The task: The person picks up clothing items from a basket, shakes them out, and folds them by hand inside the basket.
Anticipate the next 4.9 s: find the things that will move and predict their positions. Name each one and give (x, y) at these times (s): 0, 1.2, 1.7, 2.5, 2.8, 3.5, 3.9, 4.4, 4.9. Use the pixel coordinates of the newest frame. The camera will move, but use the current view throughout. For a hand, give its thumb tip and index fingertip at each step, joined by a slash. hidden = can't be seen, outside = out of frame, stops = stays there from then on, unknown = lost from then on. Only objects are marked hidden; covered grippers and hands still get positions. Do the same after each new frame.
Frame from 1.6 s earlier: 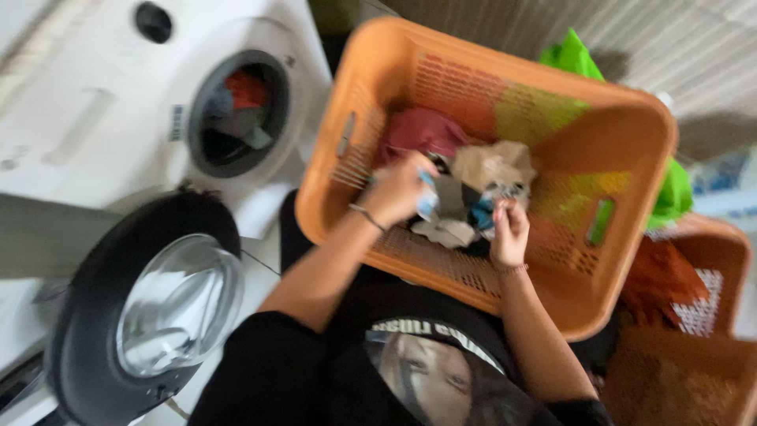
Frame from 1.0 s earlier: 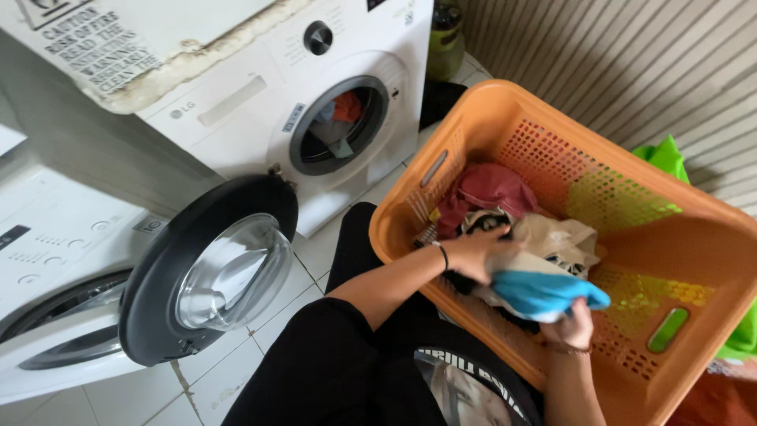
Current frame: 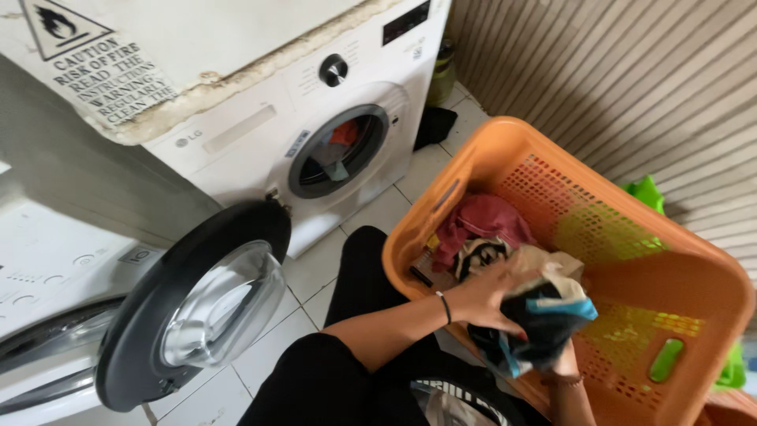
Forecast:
blue, white and black garment: (542, 322) (314, 146) hidden hidden hidden hidden hidden hidden hidden
white shirt with colorful print: (570, 343) (570, 343) (570, 343) (570, 343) (602, 323) outside (640, 308) outside (623, 315)
left hand: (520, 335)/(533, 276) (323, 149)/(304, 147) (401, 196)/(405, 182) (490, 284)/(500, 252) (481, 274)/(487, 255) (486, 310)/(503, 278) (463, 249)/(469, 241) (495, 308)/(510, 287) (465, 251)/(468, 255)
right hand: (525, 338)/(531, 308) (462, 294)/(454, 282) (476, 337)/(466, 323) (475, 345)/(470, 340) (490, 339)/(494, 341) (562, 305)/(536, 296) (501, 331)/(512, 308) (622, 286)/(611, 273) (481, 333)/(482, 328)

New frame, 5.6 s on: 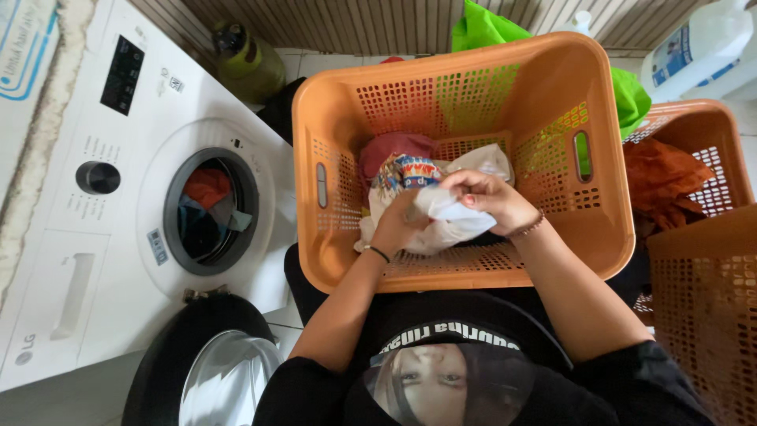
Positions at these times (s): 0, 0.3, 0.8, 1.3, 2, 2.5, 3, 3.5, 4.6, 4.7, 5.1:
white shirt with colorful print: (432, 211) (461, 185) (444, 201) (427, 210) (419, 206) (426, 211) (426, 217) (432, 209) (412, 200) (406, 200) (412, 208)
left hand: (433, 220)/(418, 192) (382, 192)/(378, 185) (373, 193)/(375, 188) (382, 210)/(372, 196) (380, 203)/(369, 160) (411, 196)/(406, 184) (409, 191)/(405, 176) (419, 205)/(414, 190) (386, 185)/(390, 188) (390, 184)/(394, 188) (382, 176)/(382, 178)
right hand: (466, 198)/(451, 190) (585, 115)/(586, 121) (504, 194)/(506, 178) (445, 227)/(447, 230) (471, 182)/(458, 177) (442, 220)/(446, 202) (457, 212)/(440, 200) (476, 184)/(456, 178) (468, 178)/(477, 171) (449, 195)/(455, 190) (459, 193)/(453, 186)

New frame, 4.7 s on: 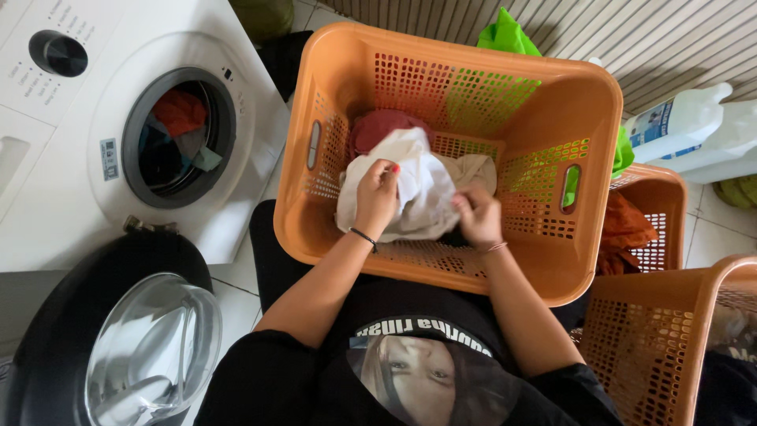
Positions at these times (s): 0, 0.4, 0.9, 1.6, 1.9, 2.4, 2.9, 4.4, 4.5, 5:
white shirt with colorful print: (408, 189) (412, 198) (429, 194) (426, 198) (421, 196) (422, 195) (421, 195) (409, 193) (408, 194) (419, 197)
left hand: (399, 168)/(401, 174) (398, 158)/(396, 159) (429, 207)/(410, 213) (376, 167)/(386, 166) (397, 175)/(402, 180) (411, 184)/(408, 196) (397, 173)/(387, 169) (428, 213)/(426, 182) (429, 214)/(429, 191) (415, 188)/(412, 180)
right hand: (450, 195)/(455, 192) (456, 196)/(450, 188) (477, 188)/(461, 177) (495, 188)/(487, 184) (466, 192)/(471, 187) (426, 218)/(430, 215) (463, 191)/(461, 192) (435, 207)/(436, 207) (436, 208)/(436, 210) (449, 198)/(459, 197)

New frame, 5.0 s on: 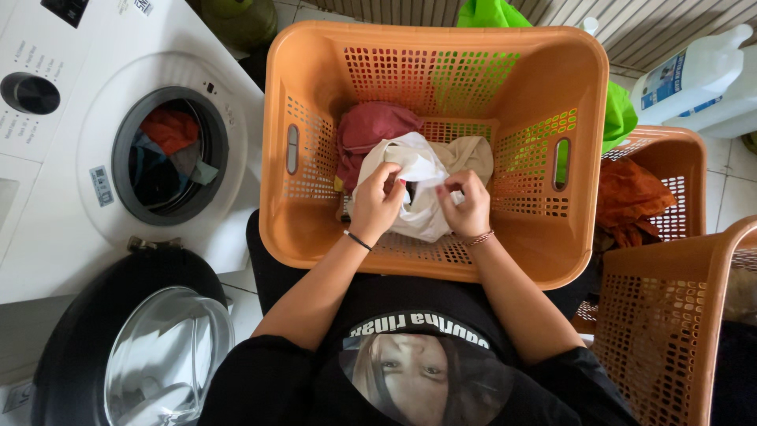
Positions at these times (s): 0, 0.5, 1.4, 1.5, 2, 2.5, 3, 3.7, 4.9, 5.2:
white shirt with colorful print: (408, 187) (405, 187) (406, 188) (404, 189) (399, 190) (418, 192) (419, 190) (393, 181) (443, 167) (466, 170)
left hand: (403, 179)/(399, 170) (403, 184)/(413, 183) (372, 176)/(375, 162) (367, 186)/(373, 171) (355, 177)/(351, 172) (394, 179)/(391, 168) (374, 195)/(373, 185) (352, 166)/(359, 164) (324, 151)/(318, 138) (415, 210)/(414, 165)
right hand: (440, 184)/(450, 183) (420, 202)/(419, 206) (454, 185)/(452, 187) (451, 189)/(441, 191) (444, 191)/(437, 189) (476, 174)/(473, 165) (493, 164)/(484, 174) (416, 210)/(421, 201) (611, 136)/(604, 131) (561, 123)/(553, 120)

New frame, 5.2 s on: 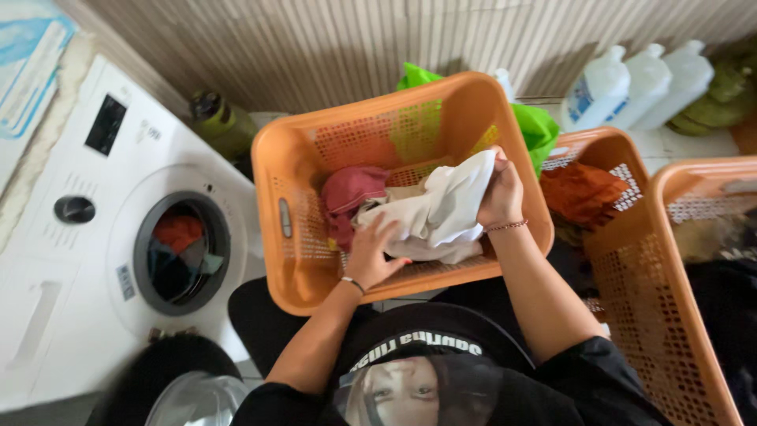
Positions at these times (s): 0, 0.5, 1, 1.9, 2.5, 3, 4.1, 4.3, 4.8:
white shirt with colorful print: (435, 213) (415, 220) (402, 233) (390, 230) (393, 237) (388, 235) stops
left hand: (405, 259)/(393, 220) (370, 243)/(375, 243) (353, 238)/(364, 238) (385, 259)/(383, 252) (391, 282)/(388, 281) (397, 263)/(385, 251) (361, 245)/(364, 246) stops
right hand: (496, 158)/(489, 156) (459, 156)/(464, 140) (422, 258)/(417, 249) (412, 251)/(409, 248) (417, 237)/(418, 238) (423, 228)/(411, 228) (415, 234)/(417, 225) (400, 253)/(395, 248) (405, 246)/(403, 241)

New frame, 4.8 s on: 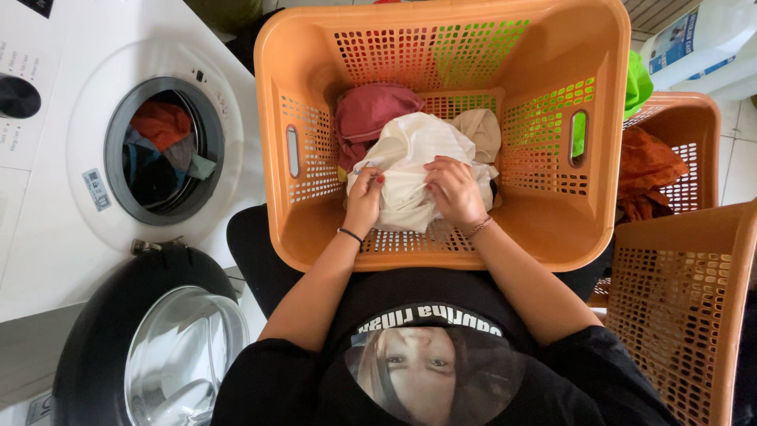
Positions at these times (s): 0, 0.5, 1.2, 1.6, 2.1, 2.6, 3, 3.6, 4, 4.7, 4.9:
white shirt with colorful print: (410, 169) (413, 170) (425, 167) (427, 169) (428, 168) (425, 166) (422, 167) (420, 168) (422, 182) (416, 181) (421, 176)
left hand: (382, 177)/(383, 176) (421, 211)/(410, 190) (385, 175)/(384, 171) (359, 163)/(361, 156) (375, 172)/(372, 166) (410, 186)/(407, 189) (343, 153)/(339, 160) (374, 169)/(373, 167) (396, 171)/(393, 161) (400, 207)/(401, 192) (403, 200)/(409, 184)
right hand: (431, 187)/(431, 181) (438, 177)/(438, 172) (410, 213)/(400, 201) (407, 219)/(409, 216) (411, 207)/(416, 207) (410, 216)/(417, 208) (441, 178)/(441, 180) (438, 189)/(431, 169) (421, 210)/(408, 200) (457, 175)/(451, 177) (478, 163)/(470, 152)

